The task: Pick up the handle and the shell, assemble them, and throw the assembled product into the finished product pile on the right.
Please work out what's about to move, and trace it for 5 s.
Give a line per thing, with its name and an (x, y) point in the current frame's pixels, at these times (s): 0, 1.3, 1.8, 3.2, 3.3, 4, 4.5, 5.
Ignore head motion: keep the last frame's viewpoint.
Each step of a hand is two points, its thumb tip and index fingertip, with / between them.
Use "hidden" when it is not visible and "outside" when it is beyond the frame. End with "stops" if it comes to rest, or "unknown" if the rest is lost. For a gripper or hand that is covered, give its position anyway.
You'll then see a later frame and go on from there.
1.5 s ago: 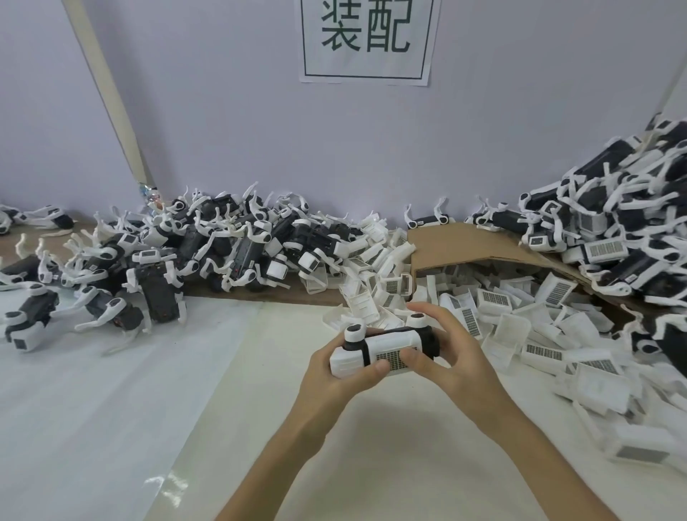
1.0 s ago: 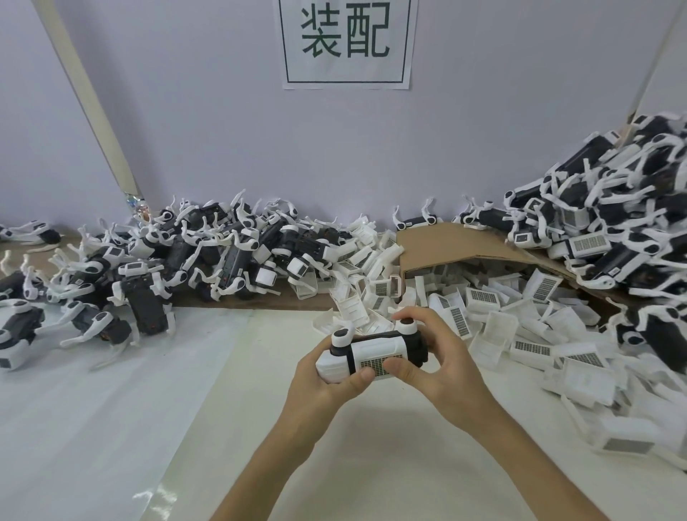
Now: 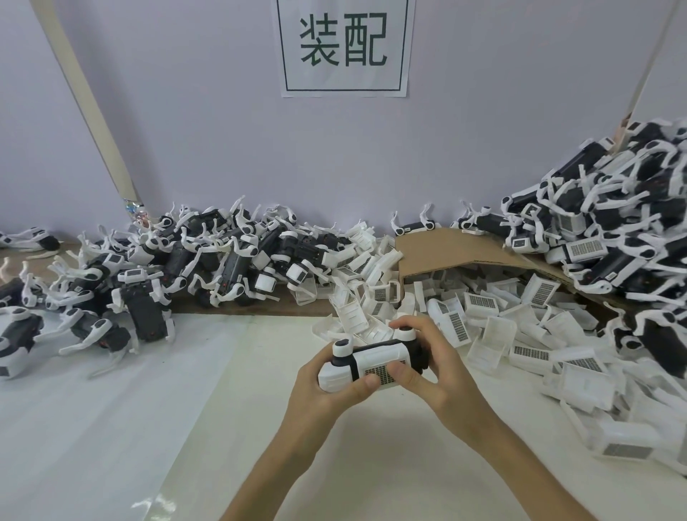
black and white handle body: (372, 361) (367, 361) (400, 347) (362, 359) (361, 360) (364, 364) (356, 364) (348, 370)
white shell with grille: (381, 365) (374, 367) (417, 342) (380, 358) (379, 359) (375, 357) (358, 364) (350, 374)
left hand: (382, 379)/(374, 346) (368, 365)/(362, 341) (370, 365)/(348, 336) (363, 359)/(364, 345) (368, 358)/(364, 346) (364, 360)/(364, 348) (373, 359)/(378, 349) (366, 353)/(378, 365)
right hand: (386, 364)/(388, 329) (374, 372)/(389, 339) (411, 331)/(395, 338) (380, 359)/(382, 326) (379, 359)/(381, 328) (381, 361)/(377, 334) (356, 376)/(372, 336) (349, 383)/(347, 360)

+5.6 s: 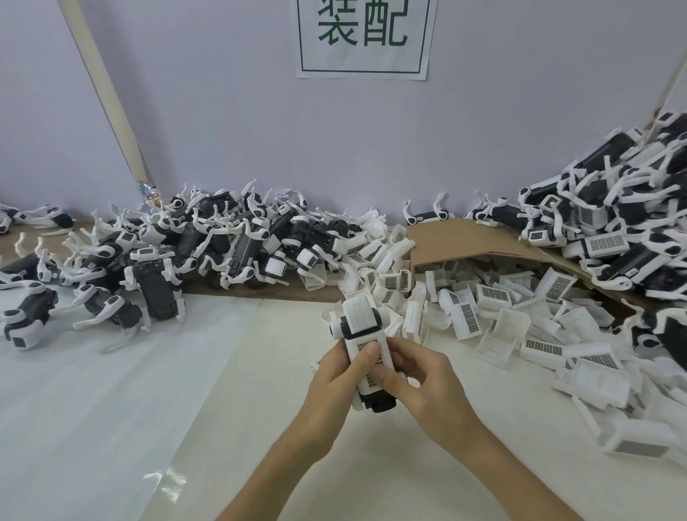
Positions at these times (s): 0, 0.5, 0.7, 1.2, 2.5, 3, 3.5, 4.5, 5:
black and white handle body: (367, 352) (371, 358) (372, 358) (367, 351) (387, 357) (391, 372) outside hidden hidden
white shell with grille: (369, 358) (376, 365) (379, 365) (372, 356) (371, 365) (392, 367) outside hidden hidden
white shell with grille: (466, 319) (466, 319) (466, 319) (466, 319) (466, 319) (466, 319) (466, 319) (466, 319) (439, 337)
left hand: (375, 343)/(388, 343) (383, 343)/(397, 337) (374, 337)/(398, 339) (384, 352)/(384, 343) (398, 370)/(377, 354) (325, 324)/(347, 343) (326, 323)/(352, 331) (314, 270)/(295, 245) (308, 293)/(294, 273)
right hand: (370, 363)/(361, 343) (356, 385)/(363, 349) (359, 383)/(369, 353) (362, 378)/(369, 338) (382, 369)/(394, 341) (415, 345)/(402, 333) (597, 148)/(579, 151) (440, 355)/(445, 323) (419, 354)/(437, 344)

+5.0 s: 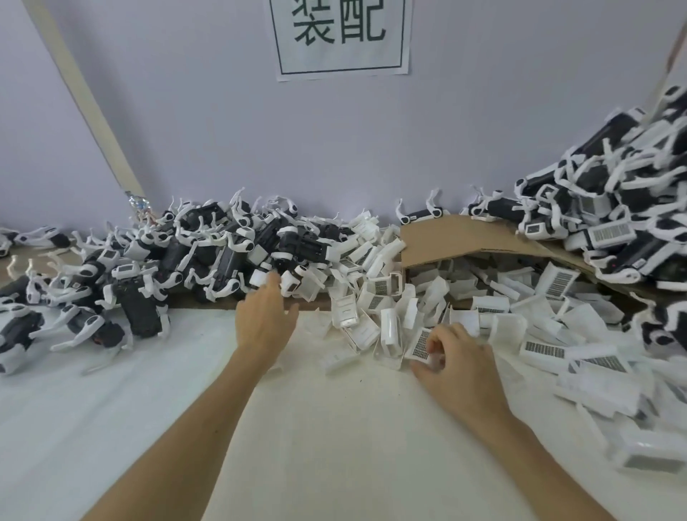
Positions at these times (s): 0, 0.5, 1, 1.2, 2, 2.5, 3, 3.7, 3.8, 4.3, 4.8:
black and white handle body: (275, 271) (278, 274) (268, 274) (266, 272) (214, 284) (283, 298) (362, 383) (362, 389) (362, 390) (363, 398) (362, 399)
white shell with grille: (423, 346) (427, 324) (443, 317) (447, 314) (422, 323) (430, 318) (390, 349) (362, 370) (360, 373) (364, 389) (362, 396)
left hand: (293, 302)/(277, 282) (284, 275)/(285, 261) (263, 261)/(266, 257) (256, 251)/(262, 251) (218, 251)/(233, 241) (240, 269)/(256, 263) (315, 346)/(328, 338) (317, 349)/(330, 350) (316, 350)/(329, 351) (319, 353)/(335, 355) (315, 349)/(332, 346)
right hand: (407, 363)/(425, 351) (418, 351)/(428, 305) (447, 311)/(434, 330) (449, 308)/(437, 322) (424, 334)/(433, 309) (441, 320)/(425, 309) (403, 316)/(398, 358) (368, 371)/(370, 361) (367, 375)/(368, 363) (367, 375)/(371, 379) (366, 363)/(340, 399)

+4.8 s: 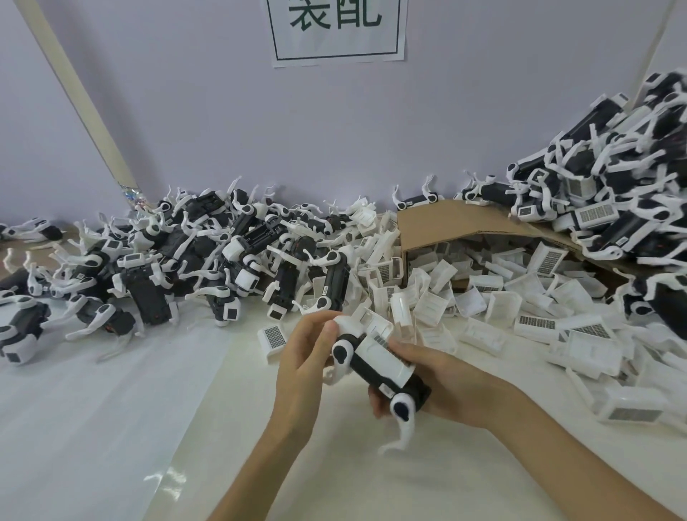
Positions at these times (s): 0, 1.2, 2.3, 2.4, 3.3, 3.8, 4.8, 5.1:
black and white handle body: (378, 368) (369, 340) (334, 335) (335, 335) (448, 247) hidden hidden hidden
white shell with grille: (385, 361) (375, 345) (334, 334) (336, 334) (456, 238) hidden hidden hidden
white shell with grille: (502, 307) (502, 307) (502, 307) (502, 307) (502, 307) (487, 309) (452, 313) (459, 316)
left hand: (333, 325)/(347, 322) (360, 331)/(382, 345) (321, 316)/(347, 322) (331, 314)/(353, 322) (294, 313)/(327, 335) (304, 316)/(334, 334) (347, 311)/(324, 283) (341, 294)/(329, 300)
right hand: (381, 336)/(357, 369) (364, 347)/(368, 323) (379, 338)/(369, 324) (387, 327)/(379, 311) (471, 218)/(462, 220) (470, 290)/(487, 265) (453, 294)/(452, 296) (453, 300)/(444, 294)

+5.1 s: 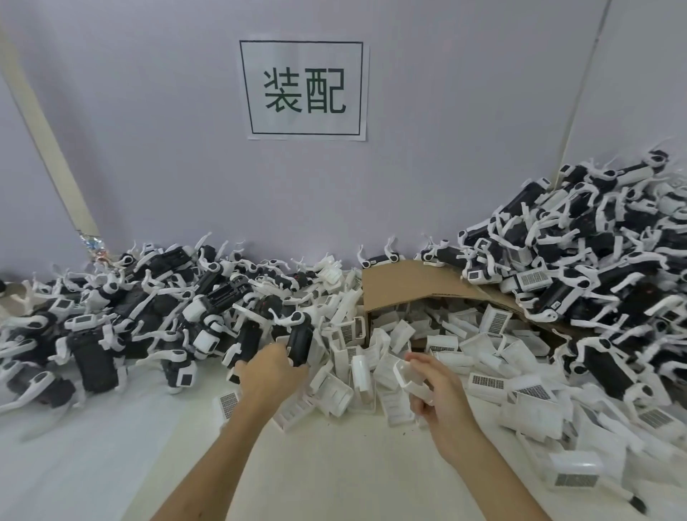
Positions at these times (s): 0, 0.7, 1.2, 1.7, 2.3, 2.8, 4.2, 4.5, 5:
black and white handle body: (299, 342) (301, 387) (342, 399) (341, 407) (336, 405) (328, 410) (345, 427) stops
white shell with grille: (413, 381) (376, 378) (362, 380) (356, 389) (347, 393) (336, 409) (350, 426) stops
left hand: (302, 357)/(290, 363) (323, 377)/(318, 384) (341, 393)/(351, 383) (342, 392)/(357, 392) (341, 391)/(356, 387) (342, 393)/(354, 380) (375, 432)/(370, 407) (379, 425)/(372, 401) (382, 424)/(374, 400)
right hand: (408, 364)/(400, 359) (369, 397)/(381, 363) (355, 383)/(364, 359) (357, 389)/(357, 382) (350, 394)/(350, 376) (336, 412)/(338, 388) (340, 398)/(336, 382) (350, 392)/(349, 354) (347, 390)/(351, 368)

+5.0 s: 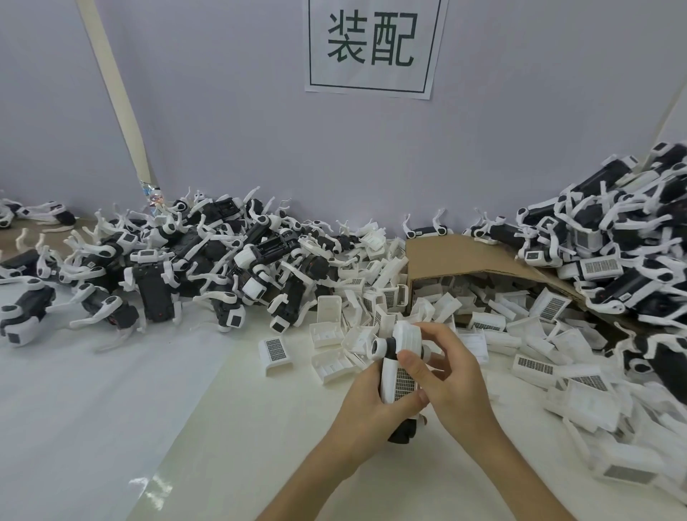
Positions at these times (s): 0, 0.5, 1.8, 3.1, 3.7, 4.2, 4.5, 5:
black and white handle body: (400, 380) (406, 359) (386, 363) (389, 355) (391, 356) (386, 348) (393, 368) (406, 342)
white shell with grille: (400, 382) (398, 368) (376, 375) (380, 364) (384, 350) (379, 340) (387, 350) hidden
left hand: (431, 386)/(422, 362) (421, 398)/(394, 336) (392, 377)/(382, 346) (404, 380)/(399, 350) (410, 365)/(409, 368) (393, 362)/(401, 346) (377, 342)/(397, 358) (318, 336)/(338, 339)
right hand: (401, 347)/(405, 327) (414, 343)/(430, 338) (376, 377)/(386, 332) (393, 376)/(399, 324) (415, 338)/(403, 330) (432, 330)/(416, 322) (432, 350)/(418, 338) (443, 331)/(435, 327)

